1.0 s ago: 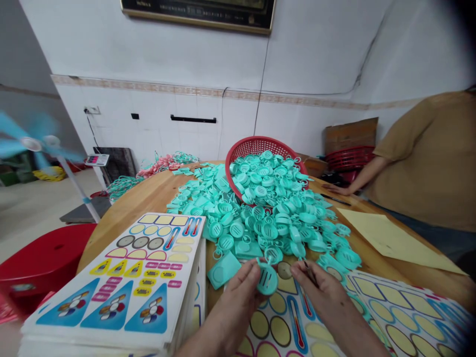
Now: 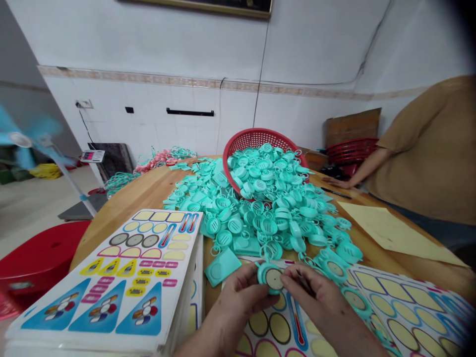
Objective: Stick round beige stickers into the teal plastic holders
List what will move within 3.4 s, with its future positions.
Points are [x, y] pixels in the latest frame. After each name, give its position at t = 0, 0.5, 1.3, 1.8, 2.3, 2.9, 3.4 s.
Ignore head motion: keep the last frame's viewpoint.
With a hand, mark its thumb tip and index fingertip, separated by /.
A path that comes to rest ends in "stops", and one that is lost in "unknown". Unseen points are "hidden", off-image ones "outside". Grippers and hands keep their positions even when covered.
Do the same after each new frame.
round teal plastic holder: [271, 277] [271, 279] [271, 279] [269, 278] [270, 277] [287, 269] hidden
round beige sticker: [274, 279] [273, 281] [273, 281] [270, 280] [270, 281] [287, 269] hidden
thin dark tweezers: [303, 283] [301, 285] [298, 287] [288, 289] [296, 285] [309, 272] [304, 262]
left hand: [274, 286]/[277, 268] [276, 291]/[280, 271] [280, 293]/[279, 274] [281, 293]/[281, 272] [282, 291]/[278, 267] [261, 269]/[254, 257] [218, 249]/[214, 239]
right hand: [282, 274]/[284, 285] [280, 276]/[283, 289] [281, 277]/[283, 289] [284, 281]/[279, 284] [277, 275]/[275, 269] [291, 264]/[287, 269] [291, 256]/[290, 257]

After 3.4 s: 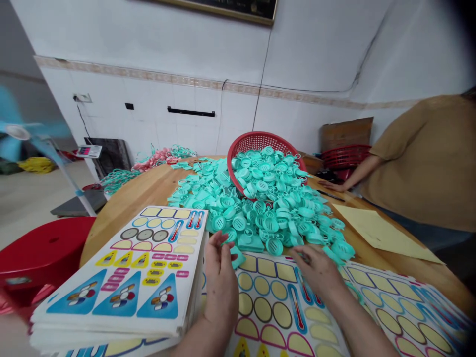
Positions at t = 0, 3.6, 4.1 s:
left hand: [227, 243]/[223, 235] [279, 274]/[272, 272] [283, 278]/[277, 278]
right hand: [291, 251]/[290, 253] [343, 307]/[327, 304] [295, 307]/[296, 312]

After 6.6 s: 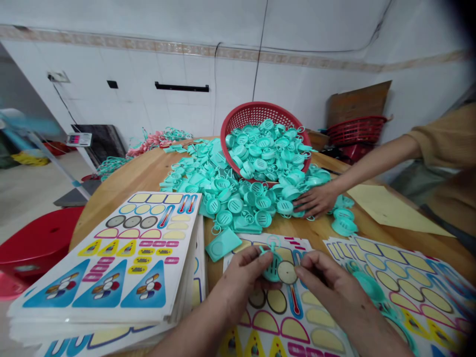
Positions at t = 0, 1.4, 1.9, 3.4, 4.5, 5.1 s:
round teal plastic holder: [271, 266] [281, 275] [281, 276] hidden hidden hidden
left hand: [272, 249]/[277, 254] [270, 249]/[282, 259] [285, 260]/[287, 267] [242, 236]/[238, 230] [259, 245]/[250, 245] [259, 248]/[255, 248]

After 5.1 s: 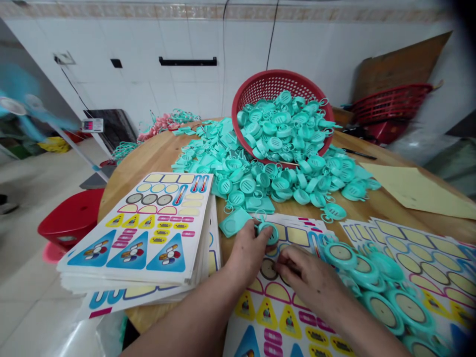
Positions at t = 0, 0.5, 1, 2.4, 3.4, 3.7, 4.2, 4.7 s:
round teal plastic holder: [268, 233] [267, 233] [268, 233] [272, 234] [289, 244] [294, 248] stops
round beige sticker: [269, 269] [269, 269] [289, 258] [297, 250] [304, 246] [297, 249] stops
left hand: [272, 226]/[268, 226] [274, 225]/[268, 227] [278, 223]/[270, 226] [301, 245]/[281, 222] [287, 223]/[297, 230] [276, 221]/[298, 231] [284, 224]/[299, 238] [283, 228]/[297, 239]
right hand: [283, 263]/[283, 269] [284, 261]/[284, 267] [293, 254]/[302, 263] [307, 250]/[306, 254] [315, 248]/[312, 256] [309, 250]/[307, 262] [306, 250]/[305, 260] [306, 251]/[306, 264]

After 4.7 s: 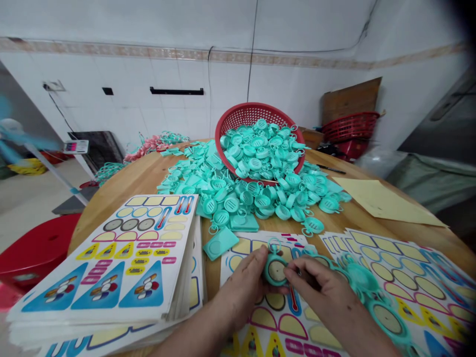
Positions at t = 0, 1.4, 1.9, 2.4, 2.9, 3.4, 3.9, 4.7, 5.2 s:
round teal plastic holder: [276, 270] [277, 265] [352, 283] hidden hidden hidden hidden hidden hidden
round beige sticker: [277, 271] hidden [355, 282] hidden hidden hidden hidden hidden hidden
round teal plastic holder: hidden hidden hidden hidden [234, 206] [258, 241] [268, 241] [237, 234] [240, 246]
thin dark tweezers: [306, 277] [302, 277] hidden hidden hidden [283, 241] [288, 246] hidden hidden
left hand: [264, 246]/[278, 257] [287, 265]/[287, 248] [294, 282]/[285, 253] [248, 237]/[252, 229] [212, 226]/[215, 219] [262, 242]/[264, 236] [266, 247]/[268, 236] [240, 230]/[239, 221] [246, 239]/[244, 244]
right hand: [286, 269]/[288, 283] [289, 266]/[279, 265] [366, 287]/[351, 277] [312, 242]/[303, 240] [232, 204]/[235, 200] [263, 238]/[262, 235] [276, 243]/[268, 235] [250, 271]/[244, 277] [254, 281]/[249, 285]

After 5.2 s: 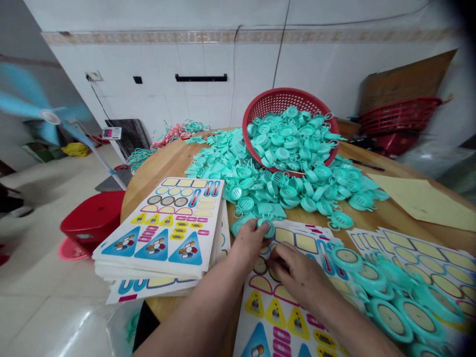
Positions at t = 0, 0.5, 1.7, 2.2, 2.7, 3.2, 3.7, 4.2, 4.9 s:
round teal plastic holder: [266, 229] [266, 229] [265, 229] [278, 229] [271, 219] [278, 221] [279, 224] [283, 227] [282, 227]
round beige sticker: [260, 265] [260, 265] [262, 266] [292, 251] [290, 236] [297, 238] [297, 243] [298, 249] [302, 247]
thin dark tweezers: hidden hidden hidden hidden [320, 245] [326, 247] [329, 246] [329, 252] [335, 250]
left hand: [272, 223]/[269, 227] [271, 223]/[269, 228] [269, 223]/[269, 225] [277, 221]/[281, 226] [268, 212]/[276, 216] [278, 216]/[279, 218] [281, 217]/[280, 219] [283, 220]/[286, 224] [277, 217]/[285, 222]
right hand: [277, 261]/[273, 264] [278, 260]/[273, 263] [275, 261]/[280, 267] [300, 244]/[306, 250] [302, 239]/[298, 245] [305, 238]/[303, 247] [310, 238]/[306, 243] [307, 245]/[309, 255] [310, 244]/[317, 256]

